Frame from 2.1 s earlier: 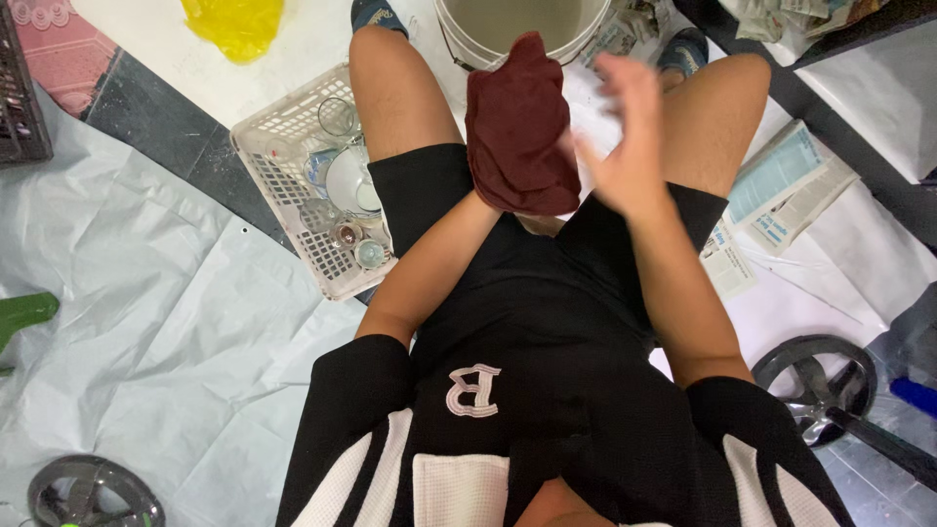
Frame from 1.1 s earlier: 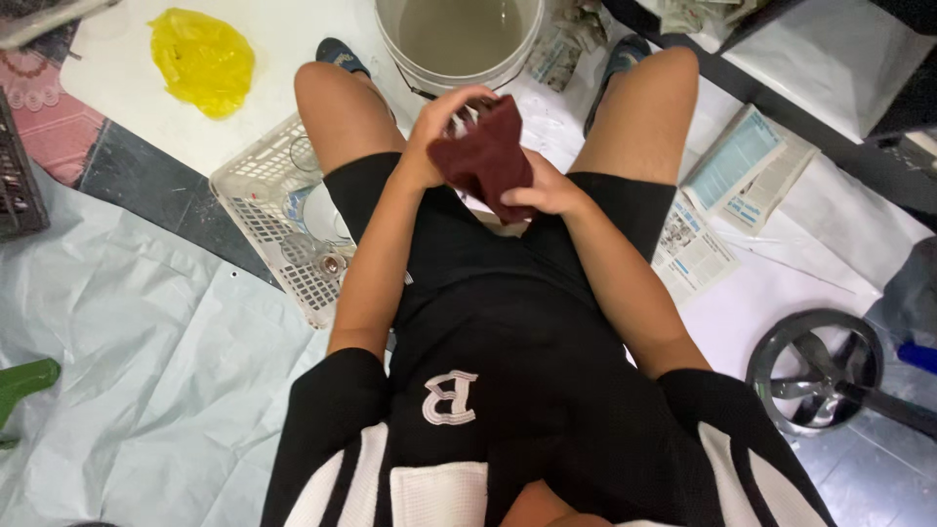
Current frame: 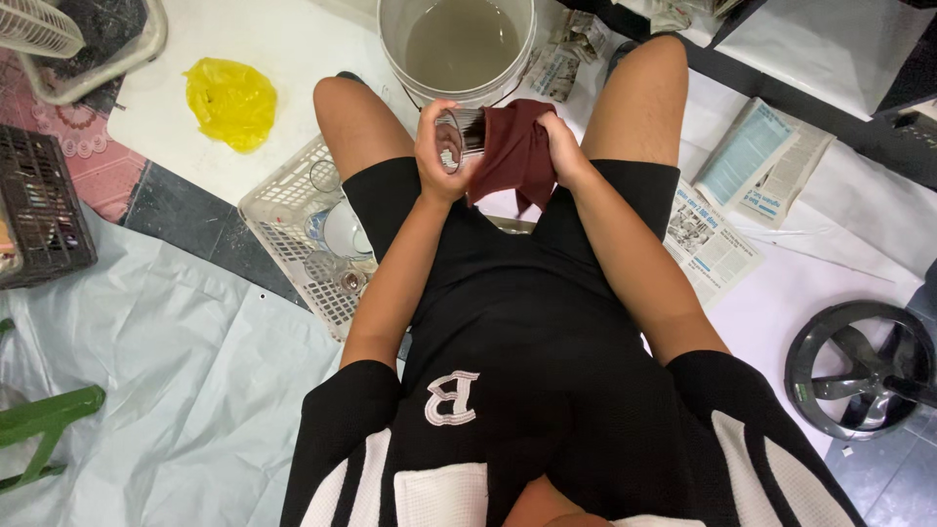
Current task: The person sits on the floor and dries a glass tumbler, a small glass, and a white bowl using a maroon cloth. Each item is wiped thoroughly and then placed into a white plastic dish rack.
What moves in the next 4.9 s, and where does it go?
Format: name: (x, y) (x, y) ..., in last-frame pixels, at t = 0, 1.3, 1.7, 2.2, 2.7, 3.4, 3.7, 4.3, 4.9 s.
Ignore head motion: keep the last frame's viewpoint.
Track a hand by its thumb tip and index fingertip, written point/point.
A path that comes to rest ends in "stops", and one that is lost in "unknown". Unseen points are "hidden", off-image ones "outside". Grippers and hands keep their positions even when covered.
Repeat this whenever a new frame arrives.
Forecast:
clear ribbed glass tumbler: (476, 138) (487, 150) (486, 142) (506, 143) (498, 168) (500, 132) (495, 136) (482, 140) (489, 150)
maroon cloth: (515, 151) (506, 178) (516, 195) (532, 151) (526, 218) (525, 154) (522, 161) (518, 167) (560, 121)
left hand: (480, 148)/(449, 100) (495, 157)/(491, 112) (481, 148)/(500, 99) (522, 149)/(502, 95) (494, 188)/(521, 118) (513, 164)/(485, 86) (510, 168)/(501, 111) (498, 162)/(486, 117) (513, 176)/(481, 117)
right hand: (540, 115)/(518, 115) (494, 193)/(484, 149) (515, 202)/(483, 176) (499, 196)/(506, 157) (530, 232)/(486, 181) (489, 189)/(501, 140) (491, 194)/(500, 143) (492, 196)/(501, 143) (559, 158)/(546, 133)

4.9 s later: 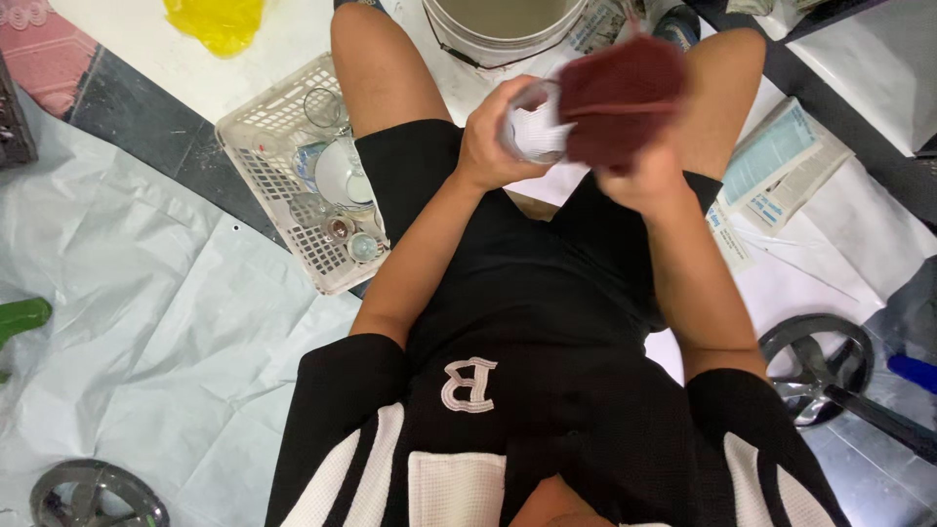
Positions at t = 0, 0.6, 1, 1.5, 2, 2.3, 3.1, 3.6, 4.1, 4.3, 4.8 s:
clear ribbed glass tumbler: (536, 124) (545, 145) (513, 123) (473, 181) (515, 183) (508, 194) (642, 177) (568, 138) (526, 120) (562, 141) (603, 173)
maroon cloth: (621, 105) (581, 201) (545, 180) (506, 204) (542, 224) (544, 208) (634, 216) (586, 194) (702, 197) (634, 172) (649, 154)
left hand: (555, 159)/(535, 85) (575, 165)/(601, 142) (475, 146)/(422, 90) (462, 167)/(434, 124) (492, 200)/(504, 125) (523, 215)/(497, 153) (641, 205)/(653, 117) (573, 145)/(580, 69) (495, 95)/(518, 65) (562, 125)/(574, 97) (615, 207)/(618, 143)
right hand: (608, 146)/(603, 117) (575, 171)/(558, 160) (540, 172)/(525, 129) (488, 201)/(478, 163) (524, 213)/(516, 169) (501, 215)/(480, 169) (593, 217)/(592, 178) (562, 190)/(560, 142) (637, 197)/(640, 162) (613, 173)/(614, 146) (614, 166)/(629, 113)

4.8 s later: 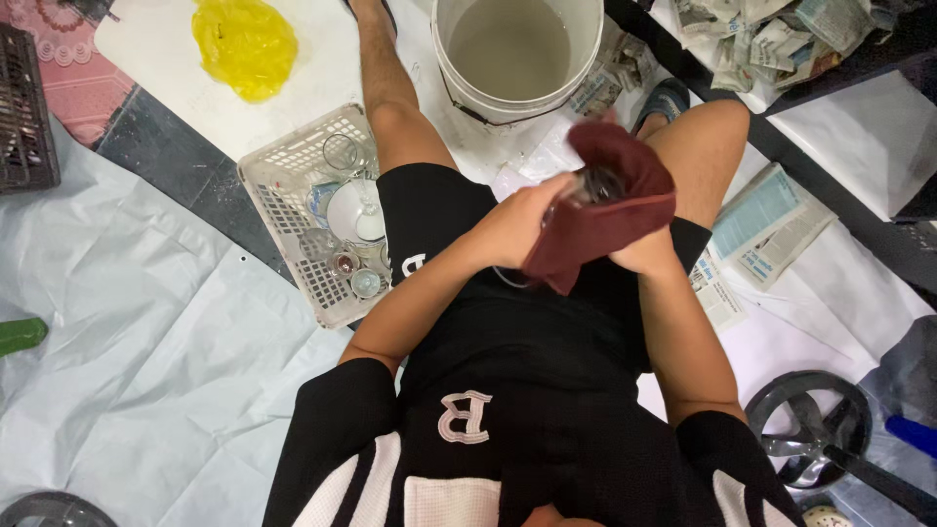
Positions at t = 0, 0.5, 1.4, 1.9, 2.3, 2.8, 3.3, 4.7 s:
clear ribbed glass tumbler: (564, 220) (556, 252) (572, 245) (542, 208) (504, 217) (507, 234) (540, 231) hidden
maroon cloth: (603, 205) (615, 220) (581, 261) (562, 249) (542, 257) (545, 277) (580, 235) (585, 175)
left hand: (576, 251)/(578, 194) (549, 252)/(575, 186) (557, 304)/(609, 194) (557, 246)/(575, 169) (522, 241)/(507, 166) (495, 266)/(507, 178) (566, 257)/(555, 190) (473, 147)/(459, 110)
right hand: (573, 214)/(585, 167) (627, 191)/(610, 178) (553, 276)/(544, 210) (528, 241)/(522, 203) (506, 271)/(513, 234) (522, 306)/(506, 268) (515, 261)/(542, 193) (569, 213)/(615, 153)

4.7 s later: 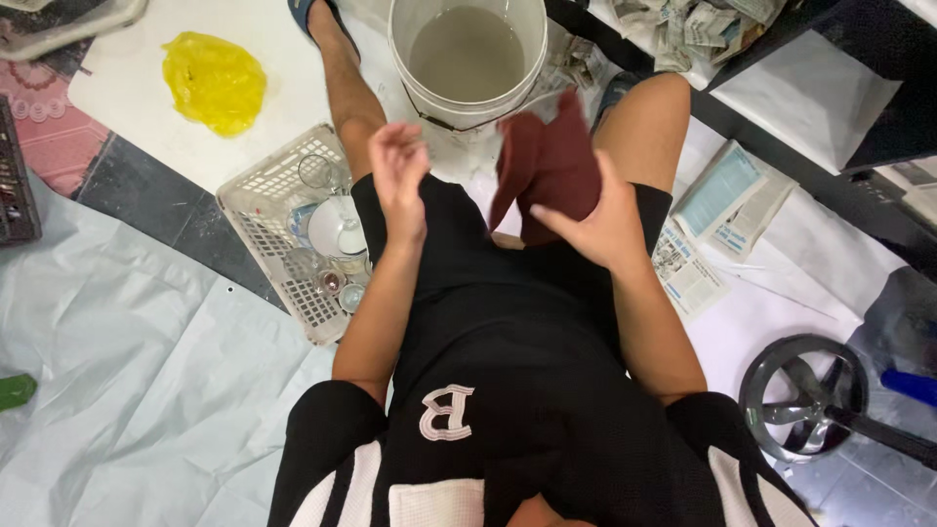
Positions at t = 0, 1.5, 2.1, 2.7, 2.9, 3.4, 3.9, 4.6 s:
clear ribbed glass tumbler: hidden (443, 184) (473, 207) (452, 210) (452, 211) (456, 214) (470, 210) (508, 218)
maroon cloth: (546, 171) (438, 194) (460, 211) (441, 214) (441, 215) (443, 215) (442, 208) (479, 217)
left hand: (439, 159)/(422, 126) (403, 223)/(444, 176) (473, 266)/(467, 193) (434, 254)/(443, 188) (430, 257)/(443, 191) (426, 259)/(443, 192) (431, 254)/(440, 182) (476, 233)/(469, 214)
right hand: (536, 209)/(571, 148) (494, 277)/(489, 209) (486, 284)/(500, 200) (516, 241)/(512, 228) (523, 231)/(485, 220) (516, 235)/(479, 227) (542, 233)/(509, 213) (572, 256)/(559, 210)

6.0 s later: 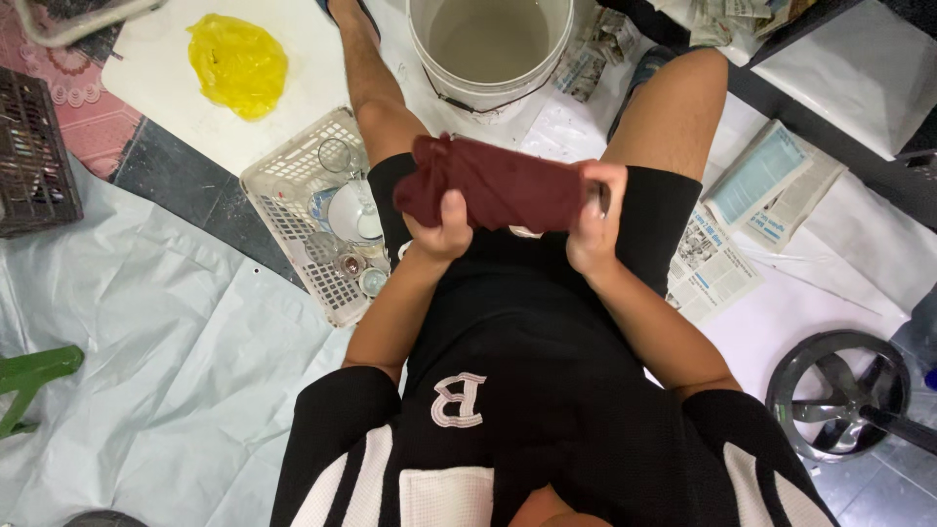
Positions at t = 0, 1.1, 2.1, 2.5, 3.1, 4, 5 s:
clear ribbed glass tumbler: (524, 190) (486, 173) (478, 211) (487, 193) (490, 217) (516, 195) (543, 230)
maroon cloth: (486, 186) (485, 194) (473, 212) (480, 203) (479, 217) (445, 200) (471, 232)
left hand: (462, 189)/(467, 165) (467, 232)/(502, 154) (502, 235)/(506, 156) (518, 232)/(515, 161) (526, 222)/(531, 166) (470, 190)/(466, 161) (501, 221)/(502, 201)
right hand: (593, 212)/(584, 178) (501, 235)/(541, 186) (542, 244)/(519, 207) (518, 260)/(519, 203) (557, 226)/(508, 266) (529, 247)/(548, 177) (565, 261)/(549, 198)

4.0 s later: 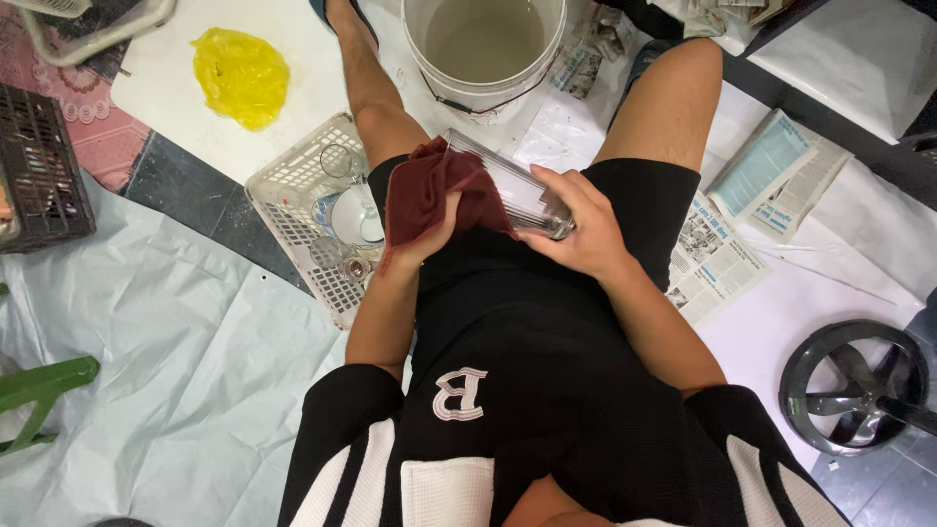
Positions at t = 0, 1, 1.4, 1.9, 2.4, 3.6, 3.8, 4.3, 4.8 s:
clear ribbed glass tumbler: (505, 187) (535, 221) (524, 196) (517, 205) (496, 188) (464, 178) (456, 191) (463, 175) (469, 217)
maroon cloth: (436, 196) (464, 227) (456, 210) (455, 221) (439, 207) (445, 180) (449, 191) (436, 177) (438, 205)
left hand: (461, 185)/(456, 156) (493, 215)/(494, 195) (489, 205)/(486, 183) (485, 221)/(482, 197) (479, 208)/(477, 183) (502, 204)/(490, 150) (506, 202)/(495, 136) (476, 203)/(471, 139) (408, 212)/(494, 143)
right hand: (521, 239)/(536, 168) (557, 251)/(540, 190) (540, 250)/(540, 172) (521, 255)/(535, 180) (504, 227)/(513, 173) (478, 236)/(523, 186) (505, 258)/(504, 205) (487, 230)/(520, 177) (532, 251)/(486, 225)

